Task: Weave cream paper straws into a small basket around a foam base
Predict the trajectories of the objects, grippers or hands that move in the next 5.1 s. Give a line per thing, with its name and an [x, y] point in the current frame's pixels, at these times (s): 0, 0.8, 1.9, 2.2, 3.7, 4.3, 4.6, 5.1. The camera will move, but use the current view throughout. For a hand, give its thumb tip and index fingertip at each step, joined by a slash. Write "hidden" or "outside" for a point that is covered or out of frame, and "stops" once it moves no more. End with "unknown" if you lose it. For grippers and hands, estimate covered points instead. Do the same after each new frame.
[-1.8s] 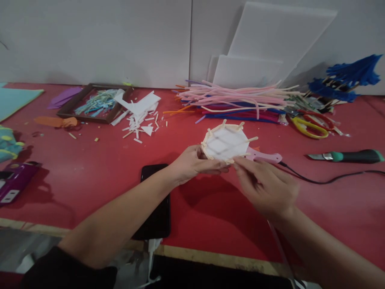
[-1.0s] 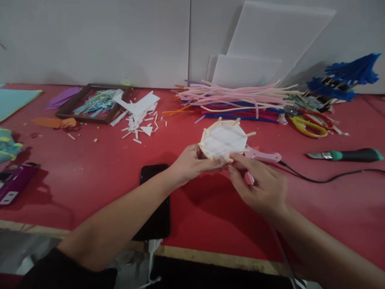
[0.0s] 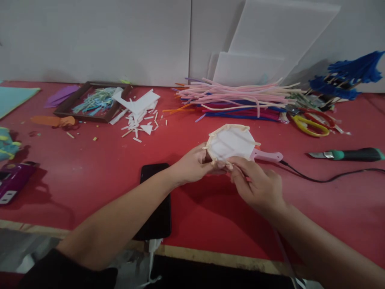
white foam basket base with cream straw spokes: [230, 144] [235, 141] [232, 139] [227, 135] [234, 140] [227, 147] [223, 143] [229, 150]
left hand: [235, 163]/[232, 158] [232, 157]/[227, 147] [225, 146]/[216, 147] [224, 144]/[216, 145] [217, 159]/[220, 133] [233, 174]/[226, 131] [231, 167]/[220, 122] [232, 182]/[230, 144]
right hand: [233, 166]/[226, 162] [236, 163]/[224, 159] [241, 168]/[236, 167] [245, 155]/[248, 159] [240, 151]/[238, 160] [246, 151]/[243, 164] [231, 168]/[227, 156] [239, 168]/[231, 164]

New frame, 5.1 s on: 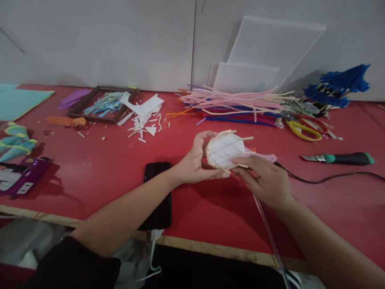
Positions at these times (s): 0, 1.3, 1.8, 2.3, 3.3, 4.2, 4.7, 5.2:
white foam basket base with cream straw spokes: [226, 151] [218, 162] [218, 163] [213, 156] [210, 159] [208, 166] stops
pink hot glue gun: [257, 157] [257, 157] [257, 157] [257, 157] [257, 157] [257, 157] [283, 164] [291, 170]
bunch of cream paper straws: hidden hidden hidden hidden hidden [312, 137] [381, 141] [318, 103]
left hand: [228, 179]/[227, 145] [222, 195]/[223, 146] [224, 196]/[222, 147] [223, 178]/[214, 140] [219, 175]/[208, 144] [211, 188]/[208, 153] [201, 171]/[197, 146] [208, 127]/[207, 122]
right hand: [235, 167]/[227, 163] [235, 174]/[228, 172] [236, 175]/[231, 173] [248, 162]/[238, 161] [224, 94]/[224, 89] [261, 155]/[263, 155] [308, 157]/[292, 162] [312, 94]/[301, 96]

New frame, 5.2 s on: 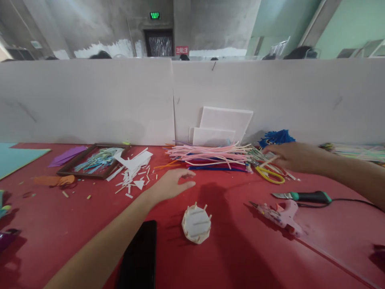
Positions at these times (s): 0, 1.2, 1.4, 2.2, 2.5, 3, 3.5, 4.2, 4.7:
bunch of cream paper straws: [274, 157] [210, 144] [208, 145] [203, 146] [201, 147] [200, 143] [200, 146] [201, 138] [201, 132]
left hand: [194, 182]/[194, 175] [202, 164]/[204, 163] [202, 162]/[201, 163] stops
right hand: [267, 151]/[260, 151] [210, 153]/[209, 149] [206, 153]/[205, 148] unknown

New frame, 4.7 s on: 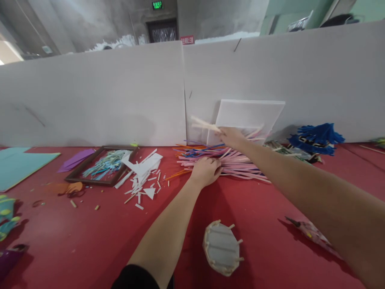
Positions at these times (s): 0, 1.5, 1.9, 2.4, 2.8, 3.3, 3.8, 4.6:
bunch of cream paper straws: [217, 129] [223, 131] [225, 148] [223, 142] [222, 153] stops
left hand: [221, 168]/[219, 168] [222, 169]/[221, 157] [221, 168]/[220, 163] [221, 168]/[221, 165] [221, 168]/[221, 166] stops
right hand: [214, 143]/[215, 137] [225, 136]/[229, 135] [224, 156]/[223, 152] [223, 150]/[223, 146] [224, 162]/[226, 160] [222, 163]/[221, 158] stops

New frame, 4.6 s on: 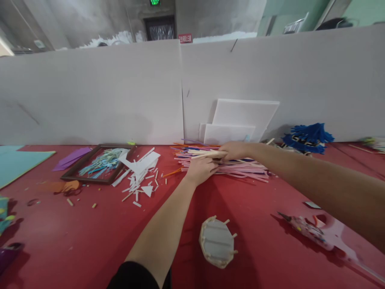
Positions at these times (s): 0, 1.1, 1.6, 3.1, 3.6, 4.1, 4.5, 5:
bunch of cream paper straws: [219, 154] [232, 158] [237, 152] [226, 135] [227, 150] [233, 143] [243, 128] [228, 140]
left hand: [218, 167]/[216, 167] [210, 160]/[208, 155] [211, 159]/[209, 152] [213, 165]/[209, 164] [212, 162]/[214, 158] [209, 158]/[210, 158] [208, 159]/[208, 161] [207, 158]/[210, 149]
right hand: [220, 164]/[218, 159] [220, 164]/[222, 164] [222, 161]/[222, 156] [223, 141]/[221, 135] [226, 158]/[225, 157] [229, 151]/[229, 147] [237, 136]/[239, 133] [224, 148]/[225, 143]

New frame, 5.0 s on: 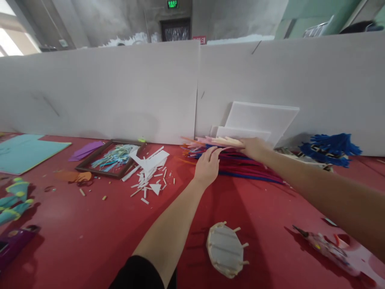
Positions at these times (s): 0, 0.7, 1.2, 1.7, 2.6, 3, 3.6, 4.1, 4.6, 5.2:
bunch of cream paper straws: [241, 144] [248, 147] [255, 146] [255, 150] [236, 137] [253, 134] [225, 147] [195, 148] [176, 161] [198, 159]
left hand: [218, 160]/[221, 152] [229, 175]/[229, 167] [232, 176]/[224, 158] [231, 172]/[218, 165] [230, 170]/[223, 165] [233, 148]/[221, 146] [205, 116]/[210, 124] [186, 111]/[190, 125] [178, 139]/[177, 154] [210, 133]/[208, 156]
right hand: [235, 151]/[236, 146] [225, 156]/[224, 142] [227, 147]/[229, 141] [222, 158]/[226, 142] [230, 145]/[225, 136] [232, 138]/[231, 134] [241, 167]/[248, 172] [239, 185]/[246, 195] [218, 187]/[212, 183] [265, 159]/[240, 169]

